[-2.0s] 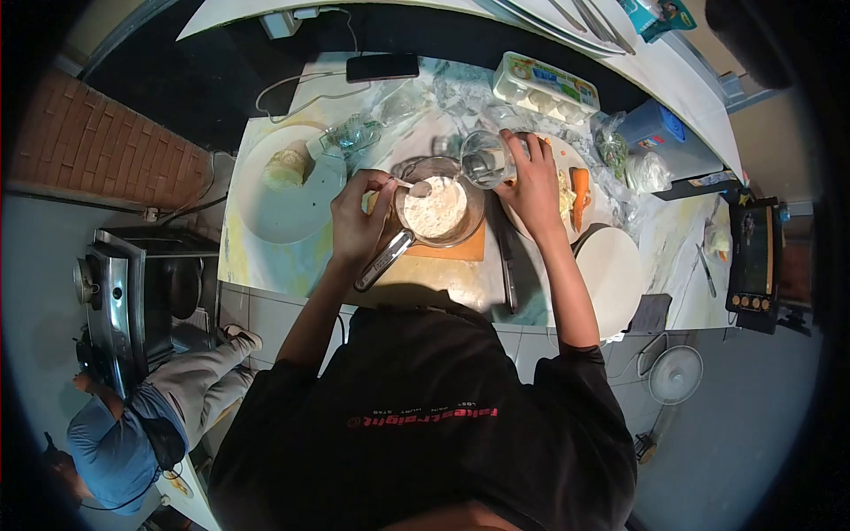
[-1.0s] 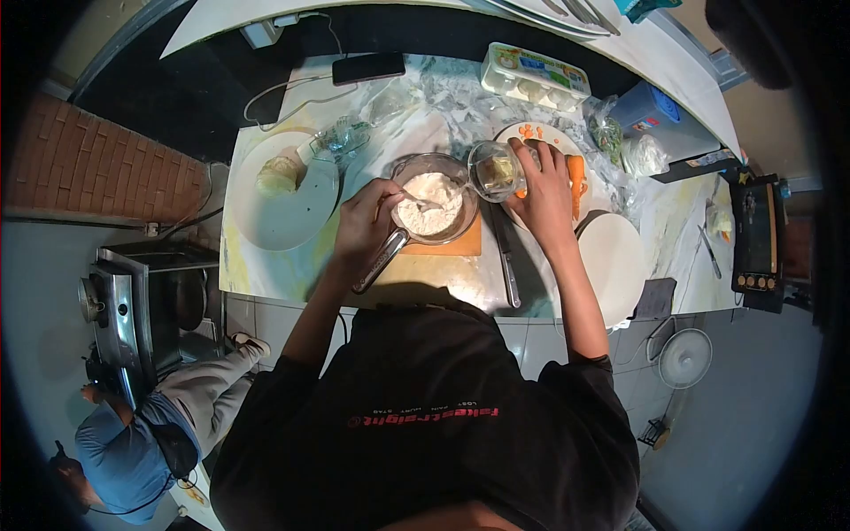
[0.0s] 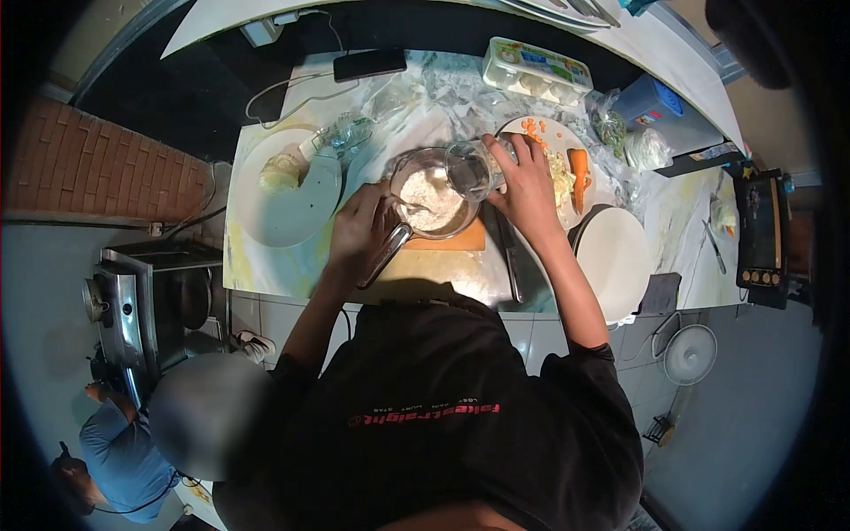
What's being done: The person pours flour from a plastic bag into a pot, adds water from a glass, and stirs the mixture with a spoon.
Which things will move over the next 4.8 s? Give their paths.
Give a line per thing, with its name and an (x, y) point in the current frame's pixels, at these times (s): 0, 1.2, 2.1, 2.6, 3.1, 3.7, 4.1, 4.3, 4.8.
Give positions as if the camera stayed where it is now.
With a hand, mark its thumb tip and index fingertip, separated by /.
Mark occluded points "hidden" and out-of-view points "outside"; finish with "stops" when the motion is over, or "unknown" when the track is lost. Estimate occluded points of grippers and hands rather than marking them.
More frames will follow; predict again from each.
clear drinking glass: (477, 167) (453, 154) (506, 149) (683, 201) (683, 210) (656, 207) stops
metal spoon: (405, 204) (417, 176) (403, 181) (401, 184) (418, 190) (410, 198) (421, 193) (451, 180) (479, 191)
left hand: (390, 199)/(388, 194) (406, 189)/(409, 182) (384, 172)/(380, 170) (384, 184)/(380, 186) (397, 191)/(391, 199) (413, 212)/(406, 202) (428, 204)/(418, 186) (398, 232)/(378, 220) (425, 259)/(415, 261)
right hand: (495, 191)/(487, 139) (476, 169)/(463, 124) (495, 181)/(517, 126) (656, 196)/(681, 196) (662, 205)/(679, 210) (650, 243)/(659, 230) (435, 196)/(431, 183) (459, 184)/(457, 179) (505, 214)/(499, 203)

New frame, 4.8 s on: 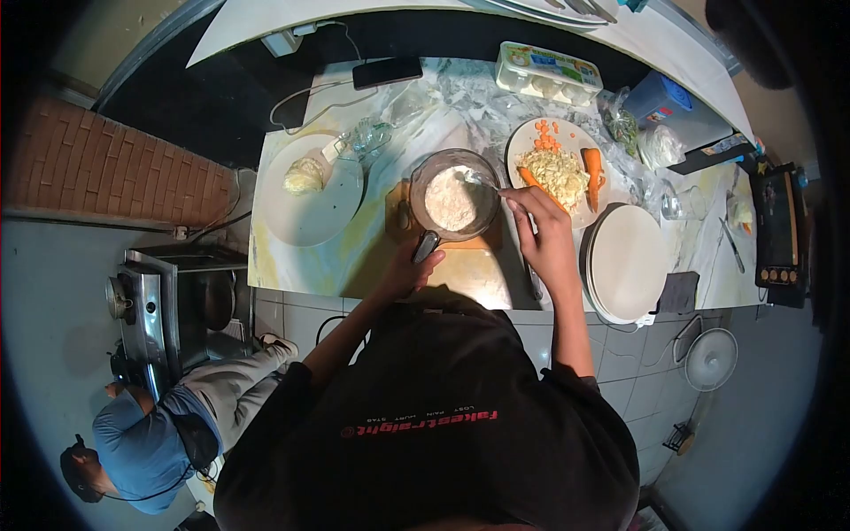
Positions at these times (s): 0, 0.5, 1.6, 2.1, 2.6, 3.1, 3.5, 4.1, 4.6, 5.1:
metal spoon: (490, 186) (494, 173) (503, 188) (488, 211) (499, 209) (488, 187) (465, 210) (473, 198) (486, 189) (477, 198)
steel pot with handle: (454, 196) (459, 186) (464, 188) (476, 193) (470, 194) (466, 195) (465, 200) (465, 202) (460, 193) (449, 188)
left hand: (443, 255)/(433, 258) (444, 247)/(437, 249) (454, 264)/(445, 256) (463, 264)/(448, 248) (458, 264)/(444, 250) (453, 267)/(442, 238) (453, 269)/(442, 261) (450, 272)/(442, 253) (440, 263)/(430, 235) (437, 254)/(428, 234)
right hand: (516, 207)/(509, 197) (520, 199)/(512, 184) (528, 211)/(519, 196) (504, 217)/(498, 214) (518, 234)/(508, 220) (514, 213)/(499, 199) (494, 234)/(473, 223) (500, 224)/(489, 213) (505, 207)/(497, 199) (493, 201)/(489, 197)

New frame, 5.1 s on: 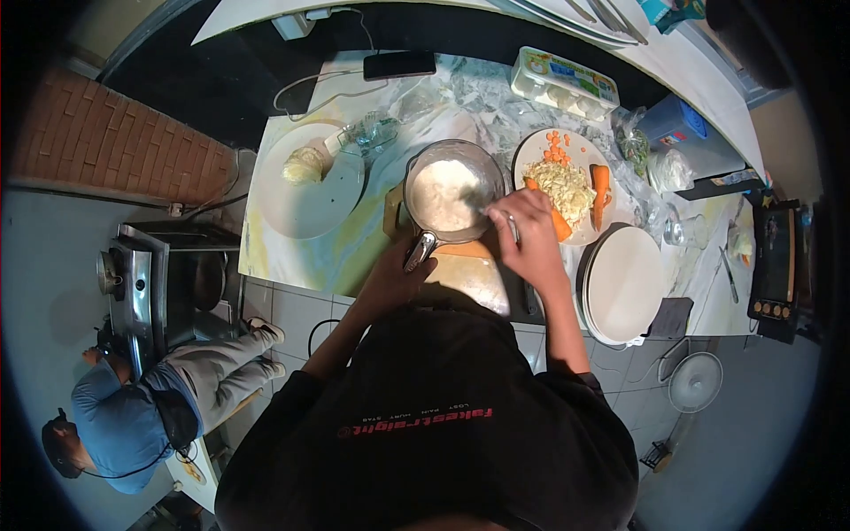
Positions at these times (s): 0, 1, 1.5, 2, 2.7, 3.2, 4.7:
metal spoon: (482, 210) (471, 220) (463, 179) (451, 211) (442, 195) (470, 178) (454, 216)
right hand: (498, 215)/(495, 210) (502, 244)/(498, 228) (495, 207)/(484, 188) (489, 235)/(478, 220) (476, 219)/(465, 200) (503, 209)/(492, 188) (474, 228)/(468, 225)

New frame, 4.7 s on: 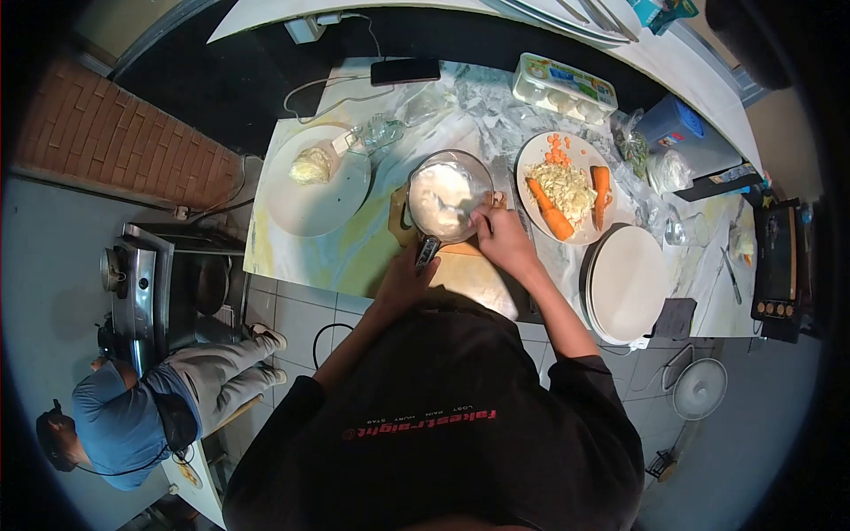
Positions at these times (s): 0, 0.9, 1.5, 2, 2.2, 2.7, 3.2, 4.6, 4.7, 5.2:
metal spoon: (458, 211) (460, 216) (460, 188) (462, 194) (469, 212) (437, 217) (467, 218) (476, 212) (465, 221) (473, 188)
right hand: (477, 223)/(472, 220) (482, 224)/(478, 227) (480, 200)/(478, 202) (481, 214)/(483, 210) (483, 243)/(488, 226) (450, 228)/(456, 231) (479, 226)/(483, 233) (494, 218)/(491, 222) (483, 224)/(480, 228) (490, 210)/(499, 210)

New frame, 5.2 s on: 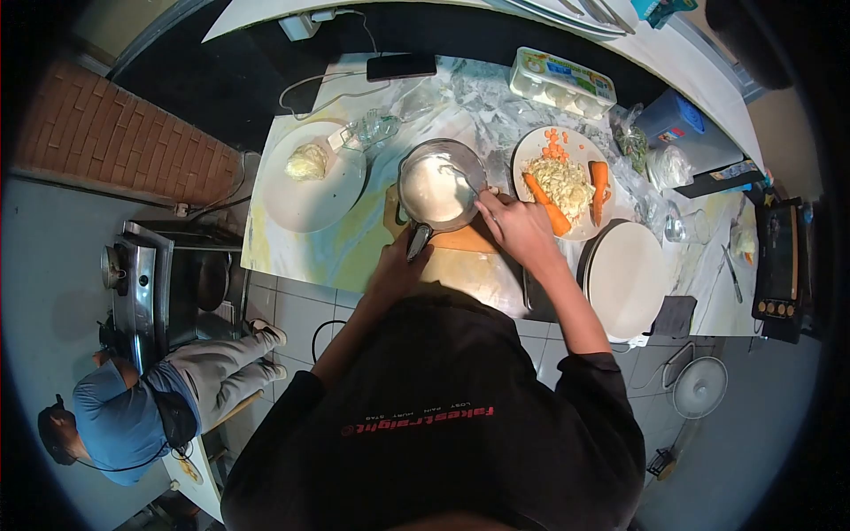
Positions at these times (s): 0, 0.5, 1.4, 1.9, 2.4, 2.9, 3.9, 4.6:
metal spoon: (466, 183) (463, 174) (469, 194) (460, 190) (444, 197) (449, 209) (456, 211) (461, 185)
right hand: (483, 205)/(492, 205) (486, 195)/(489, 191) (485, 213)/(491, 212) (480, 193)/(476, 198) (461, 210)/(457, 213) (467, 217)/(463, 220) (474, 215)/(473, 224) (479, 195)/(479, 206)

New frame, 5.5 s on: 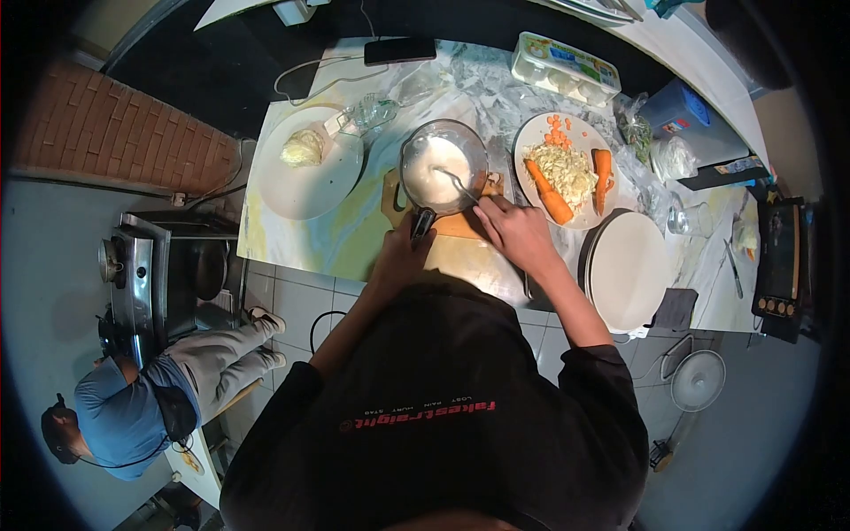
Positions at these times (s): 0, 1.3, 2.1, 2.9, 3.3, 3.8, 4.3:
metal spoon: (461, 187) (452, 196) (470, 178) (445, 189) (459, 195) (472, 182) (434, 166)
right hand: (479, 213)/(489, 212) (468, 200)/(465, 204) (486, 190)/(486, 193) (468, 197)/(467, 201) (477, 207)/(476, 205) (488, 199)/(492, 202) (459, 182)/(465, 184)

